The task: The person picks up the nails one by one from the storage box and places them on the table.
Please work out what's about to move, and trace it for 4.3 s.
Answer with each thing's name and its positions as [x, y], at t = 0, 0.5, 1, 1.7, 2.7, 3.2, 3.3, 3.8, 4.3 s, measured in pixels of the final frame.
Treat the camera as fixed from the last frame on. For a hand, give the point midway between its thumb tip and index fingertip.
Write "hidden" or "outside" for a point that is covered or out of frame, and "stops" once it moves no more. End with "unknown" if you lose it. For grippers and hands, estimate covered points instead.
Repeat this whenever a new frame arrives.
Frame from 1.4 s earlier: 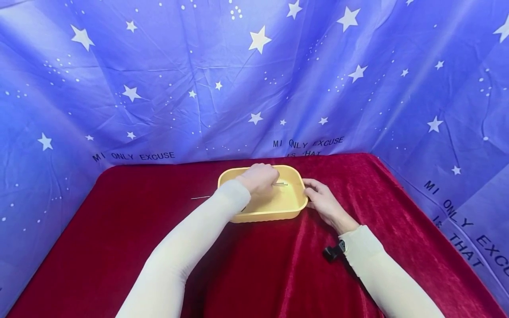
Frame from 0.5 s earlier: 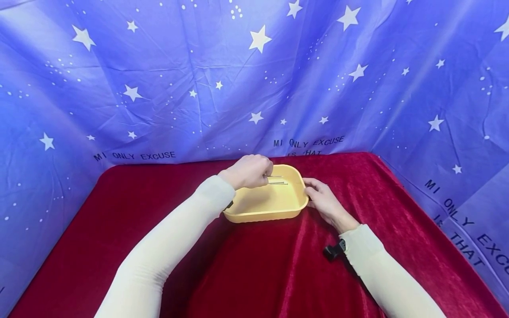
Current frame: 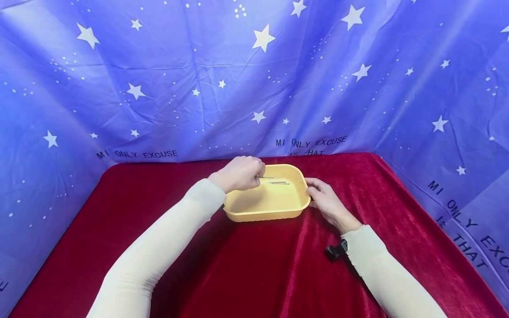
thin metal nail: [265, 178] [251, 180] [239, 184] [224, 188] [208, 193] [203, 196] [201, 197] [200, 200] [200, 201]
left hand: [258, 177] [246, 181] [234, 184] [223, 191] [205, 197] [199, 200] stops

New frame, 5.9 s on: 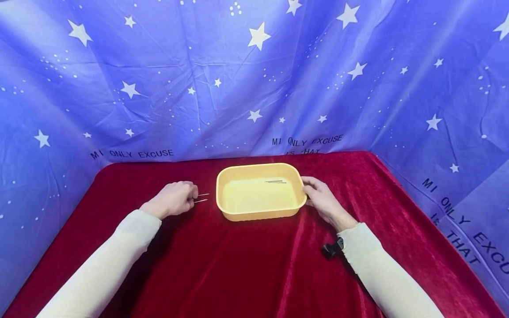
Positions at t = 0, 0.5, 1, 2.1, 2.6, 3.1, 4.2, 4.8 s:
left hand: [196, 201] [199, 196] [206, 186] [240, 173] [253, 175] [261, 176] [278, 179] [286, 182]

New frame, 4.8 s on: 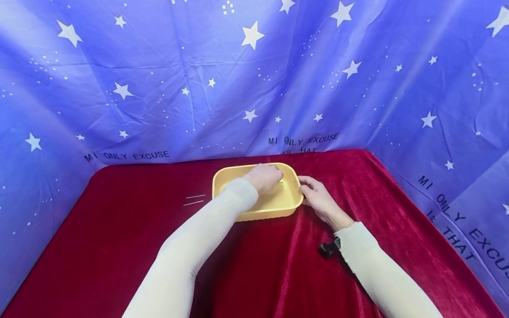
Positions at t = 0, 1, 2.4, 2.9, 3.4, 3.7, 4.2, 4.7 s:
thin metal nail: hidden [275, 185] hidden hidden hidden [274, 177] [267, 175] [255, 175]
left hand: [282, 181] [283, 184] [289, 188] [286, 188] [281, 182] [280, 175] [272, 174] [261, 175]

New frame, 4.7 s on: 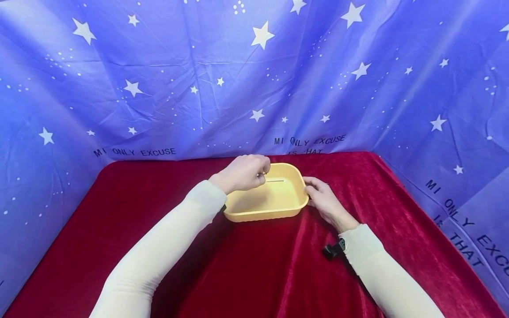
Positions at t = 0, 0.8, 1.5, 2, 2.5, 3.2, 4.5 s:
thin metal nail: [261, 174] [237, 176] [216, 182] hidden hidden hidden hidden
left hand: [267, 174] [244, 177] [221, 183] [212, 192] [209, 200] [210, 203] [210, 204]

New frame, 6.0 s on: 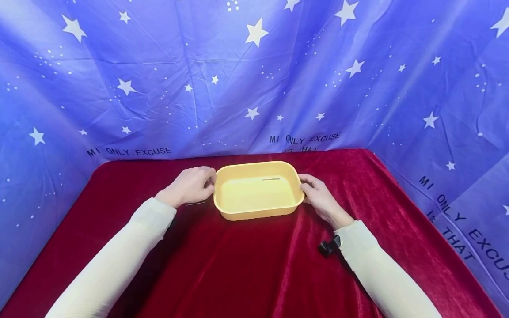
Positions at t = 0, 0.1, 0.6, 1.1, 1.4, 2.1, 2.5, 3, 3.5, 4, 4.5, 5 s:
left hand: [217, 185] [219, 184] [232, 181] [244, 176] [252, 174] [265, 168] [274, 174] [279, 178] [280, 181] [281, 184] [283, 185] [278, 187]

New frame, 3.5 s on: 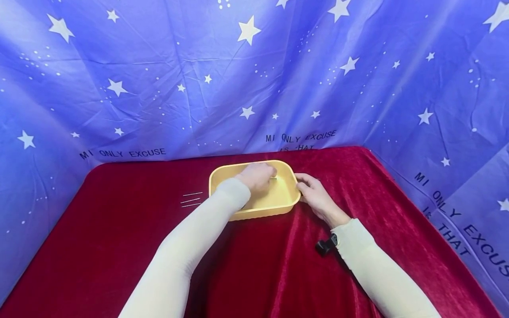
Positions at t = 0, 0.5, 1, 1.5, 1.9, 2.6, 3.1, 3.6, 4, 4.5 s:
thin metal nail: [269, 178] hidden hidden hidden hidden [268, 180] [262, 175] [256, 176] [249, 180] [238, 184]
left hand: [276, 180] [277, 184] [279, 185] [274, 186] [271, 186] [276, 181] [265, 175] [259, 178] [252, 181] [239, 185]

